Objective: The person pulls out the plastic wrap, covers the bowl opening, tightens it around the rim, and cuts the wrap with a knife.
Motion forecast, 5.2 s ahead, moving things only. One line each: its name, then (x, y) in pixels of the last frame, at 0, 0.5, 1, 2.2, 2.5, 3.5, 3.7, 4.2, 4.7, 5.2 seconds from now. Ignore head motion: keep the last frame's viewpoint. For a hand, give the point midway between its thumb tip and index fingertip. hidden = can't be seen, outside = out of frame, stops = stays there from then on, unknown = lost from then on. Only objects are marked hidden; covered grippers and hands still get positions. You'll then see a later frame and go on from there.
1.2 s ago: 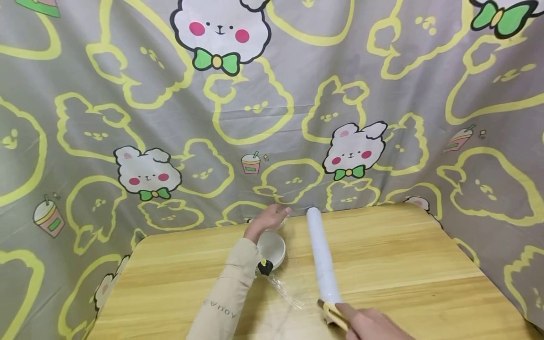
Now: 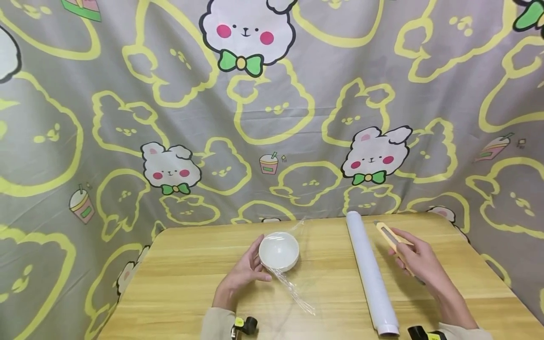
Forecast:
yellow utility knife: (398, 250) (406, 259) (408, 261) (409, 264) (410, 265) stops
left hand: (267, 258) (271, 258) (271, 258) (274, 259) stops
right hand: (398, 237) (410, 249) (412, 254) (417, 250) (389, 242) (310, 268) (309, 271) (311, 266) (314, 268) (312, 275)

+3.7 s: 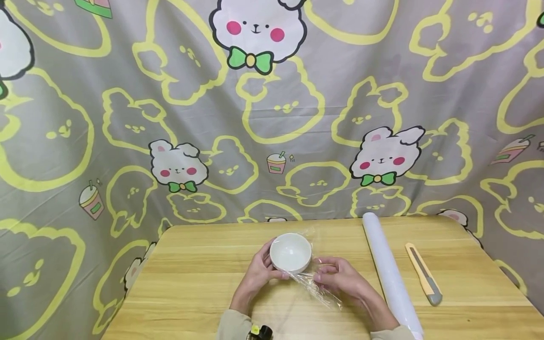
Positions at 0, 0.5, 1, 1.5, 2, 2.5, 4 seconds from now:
right hand: (316, 272) (318, 267) (321, 269) (319, 276) (320, 285) (311, 279) (330, 241)

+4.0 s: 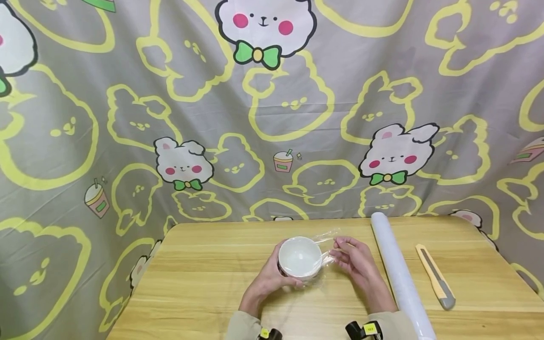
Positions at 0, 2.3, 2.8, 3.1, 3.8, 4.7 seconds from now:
right hand: (338, 241) (327, 265) (316, 280) (312, 282) (340, 247) (331, 248)

